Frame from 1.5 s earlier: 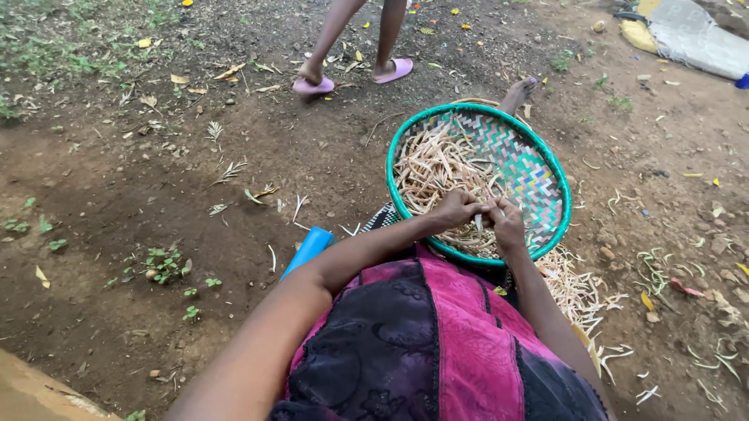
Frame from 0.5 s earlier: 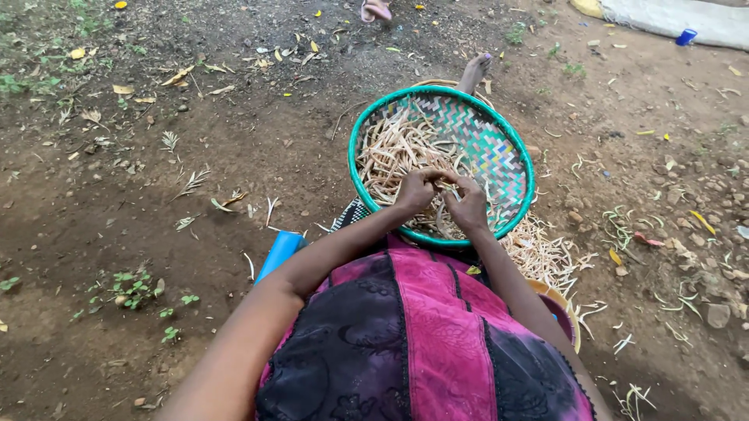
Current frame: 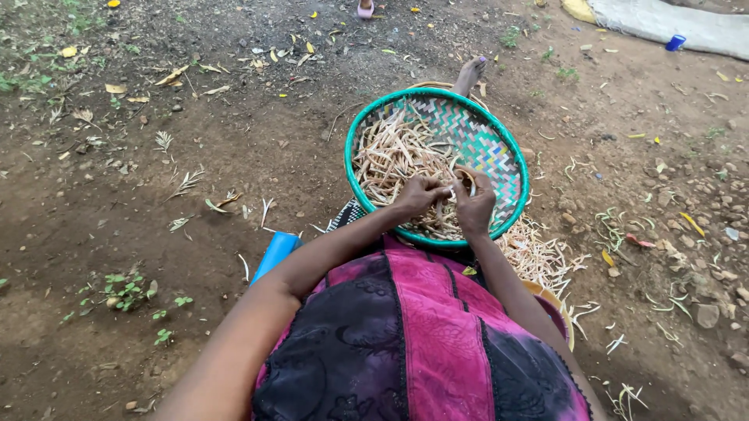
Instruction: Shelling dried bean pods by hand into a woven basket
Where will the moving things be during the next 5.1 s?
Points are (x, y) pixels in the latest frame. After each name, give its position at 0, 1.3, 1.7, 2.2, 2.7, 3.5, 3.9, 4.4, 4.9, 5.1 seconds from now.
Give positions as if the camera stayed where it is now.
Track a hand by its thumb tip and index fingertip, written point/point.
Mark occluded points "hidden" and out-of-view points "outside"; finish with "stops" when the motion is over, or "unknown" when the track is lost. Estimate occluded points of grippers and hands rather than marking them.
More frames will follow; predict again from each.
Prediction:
dried bean pod: (454, 185) (434, 162) (439, 161) (429, 164) (457, 163) hidden hidden hidden hidden hidden
dried bean pod: hidden hidden hidden hidden hidden hidden (464, 156) (450, 178) (438, 179) (435, 179)
left hand: (450, 191)/(449, 197) (440, 176)/(437, 172) (443, 179)/(439, 171) (439, 177)/(437, 171) (440, 173)/(439, 169) (450, 223)/(456, 216) (456, 194)/(447, 189) (438, 177)/(433, 174) (438, 171)/(432, 171) (436, 170)/(431, 170)
right hand: (455, 177)/(461, 164) (444, 182)/(447, 179) (436, 184)/(441, 179) (450, 187)/(444, 180) (450, 187)/(452, 184) (442, 171)/(437, 161) (457, 156)/(461, 156) (461, 177)/(463, 173) (434, 184)/(437, 180) (436, 185)/(433, 179)

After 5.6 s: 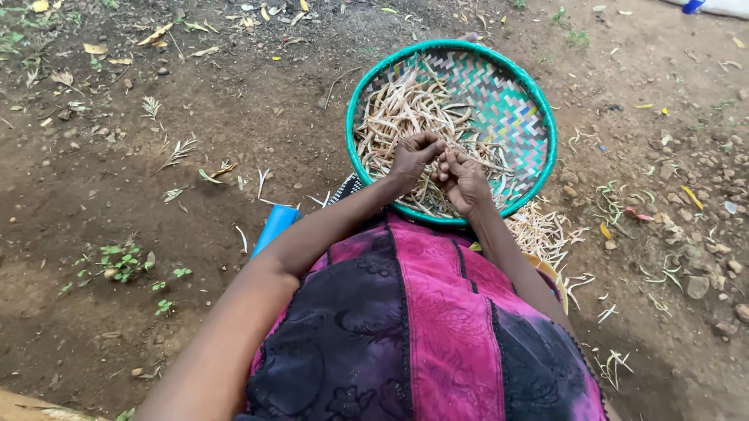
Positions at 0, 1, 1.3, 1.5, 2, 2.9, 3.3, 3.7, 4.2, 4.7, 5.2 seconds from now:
left hand: (448, 141)/(445, 144) (446, 144)/(443, 145) (449, 150)/(442, 149) (450, 146)/(443, 147) (452, 151)/(446, 154) (447, 157)/(443, 160) (447, 159)/(446, 163) (438, 148)/(439, 155) (440, 160)/(439, 161) (446, 145)/(438, 155) (447, 155)/(437, 164)
right hand: (447, 151)/(442, 157) (441, 155)/(439, 151) (443, 160)/(441, 165) (443, 159)/(438, 161) (443, 161)/(440, 163) (447, 165)/(446, 165) (448, 163)/(447, 164) (445, 153)/(453, 147) (443, 160)/(443, 161) (446, 154)/(443, 154) (443, 163)/(442, 164)

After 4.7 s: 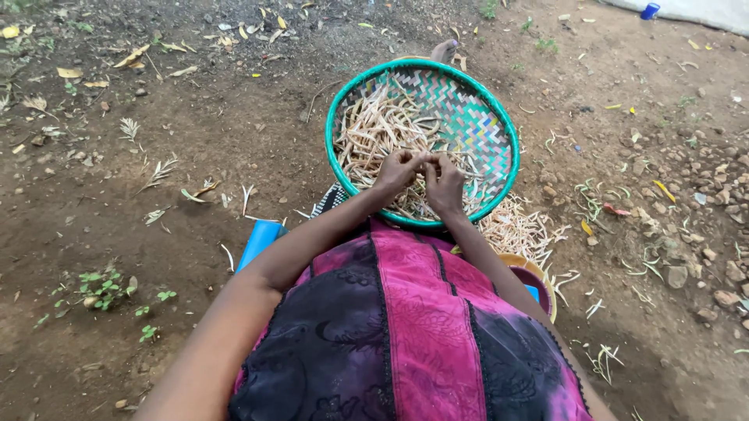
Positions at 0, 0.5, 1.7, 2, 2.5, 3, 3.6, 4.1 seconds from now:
left hand: (427, 154)/(420, 163) (429, 163)/(420, 172) (409, 155)/(417, 158) (415, 158)/(418, 156) (423, 164)/(428, 163) (419, 148)/(418, 150) (424, 146)/(421, 153) (425, 153)/(418, 162)
right hand: (427, 162)/(424, 162) (424, 171)/(424, 172) (438, 165)/(436, 160) (548, 123)/(533, 126) (432, 149)/(438, 146) (412, 166)/(418, 166) (415, 165)/(415, 165) (417, 169)/(423, 163)

